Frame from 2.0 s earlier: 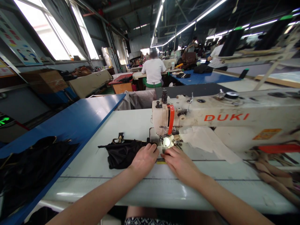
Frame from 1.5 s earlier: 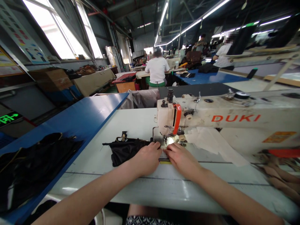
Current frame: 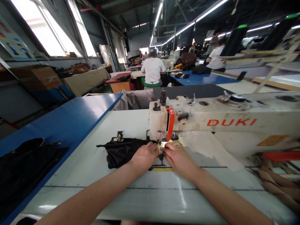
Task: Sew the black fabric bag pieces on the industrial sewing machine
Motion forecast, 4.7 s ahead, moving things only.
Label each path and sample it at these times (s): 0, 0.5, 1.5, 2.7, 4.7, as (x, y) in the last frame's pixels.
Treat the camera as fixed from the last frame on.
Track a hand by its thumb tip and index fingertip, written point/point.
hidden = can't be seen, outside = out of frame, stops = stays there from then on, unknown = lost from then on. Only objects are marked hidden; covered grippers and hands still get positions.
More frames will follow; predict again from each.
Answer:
black fabric bag piece with gold zipper: (127, 153) (127, 152) (124, 152) outside outside
left hand: (157, 154)/(157, 154) (156, 153)/(156, 154) (151, 155)/(155, 154) outside outside
right hand: (165, 152)/(161, 152) (165, 153)/(162, 154) (167, 154)/(163, 155) (122, 212)/(119, 191) unknown

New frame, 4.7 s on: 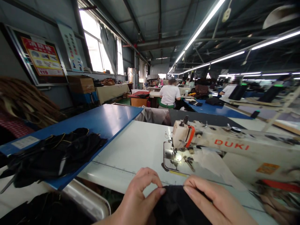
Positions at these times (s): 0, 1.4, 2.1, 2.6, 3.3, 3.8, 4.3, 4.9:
black fabric bag piece with gold zipper: (177, 207) (166, 197) (148, 163) (154, 168) (157, 160) (160, 156) (160, 154) (159, 152)
left hand: (163, 187)/(162, 190) (162, 178)/(161, 178) (165, 156)/(167, 158) (173, 162)/(173, 162) (173, 154)/(174, 154) (174, 151)/(176, 148) (171, 148)/(173, 146) (170, 156)/(171, 158)

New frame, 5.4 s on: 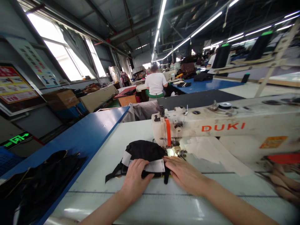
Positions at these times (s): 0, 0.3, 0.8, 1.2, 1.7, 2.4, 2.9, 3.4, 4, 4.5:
left hand: (151, 173)/(151, 165) (152, 165)/(154, 166) (152, 159)/(156, 160) (165, 167)/(167, 157) (168, 172)/(177, 168) (167, 164)/(168, 164) (166, 160)/(166, 160) (166, 162)/(167, 162) (162, 168)/(168, 161) (162, 167)/(168, 161)
right hand: (172, 172)/(164, 170) (173, 172)/(164, 170) (173, 172)/(164, 169) (174, 177)/(165, 177) (175, 177)/(163, 174) (174, 177)/(161, 169) (175, 179)/(162, 170) (174, 180)/(164, 173) (176, 180)/(166, 180) (173, 163)/(167, 162)

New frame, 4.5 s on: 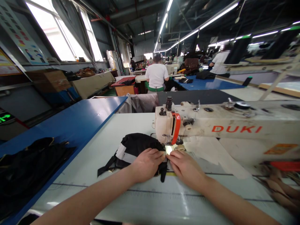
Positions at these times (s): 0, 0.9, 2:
black fabric bag piece with gold zipper: (137, 156) (138, 153) (138, 149)

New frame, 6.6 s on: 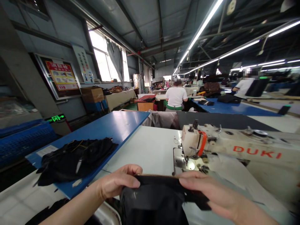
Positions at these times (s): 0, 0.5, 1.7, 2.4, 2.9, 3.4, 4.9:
black fabric bag piece with gold zipper: (154, 201) (181, 212) (163, 206) (159, 207) (164, 202) (148, 202) (152, 165)
left hand: (138, 187)/(138, 183) outside (156, 206)/(171, 207) outside/(159, 197) outside/(158, 203) (154, 173)/(156, 168) (148, 175)/(155, 176)
right hand: (178, 181)/(177, 190) (173, 196)/(169, 192) (172, 213)/(165, 185) (178, 185)/(173, 178) (175, 170)/(171, 169) (151, 162)/(151, 164) unknown

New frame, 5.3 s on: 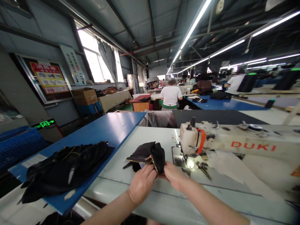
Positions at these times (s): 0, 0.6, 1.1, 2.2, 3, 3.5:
black fabric bag piece with gold zipper: (148, 157) (151, 164) (155, 163) (158, 161) (160, 158) (160, 156)
left hand: (154, 174)/(157, 175) (167, 191)/(170, 185) (172, 178)/(169, 179) (175, 180)/(176, 180) (178, 173)/(179, 172) (175, 166)/(179, 166)
right hand: (157, 163)/(155, 164) (170, 179)/(169, 175) (177, 178)/(173, 170) (180, 180)/(178, 172) (184, 173)/(182, 167) (235, 168)/(232, 167)

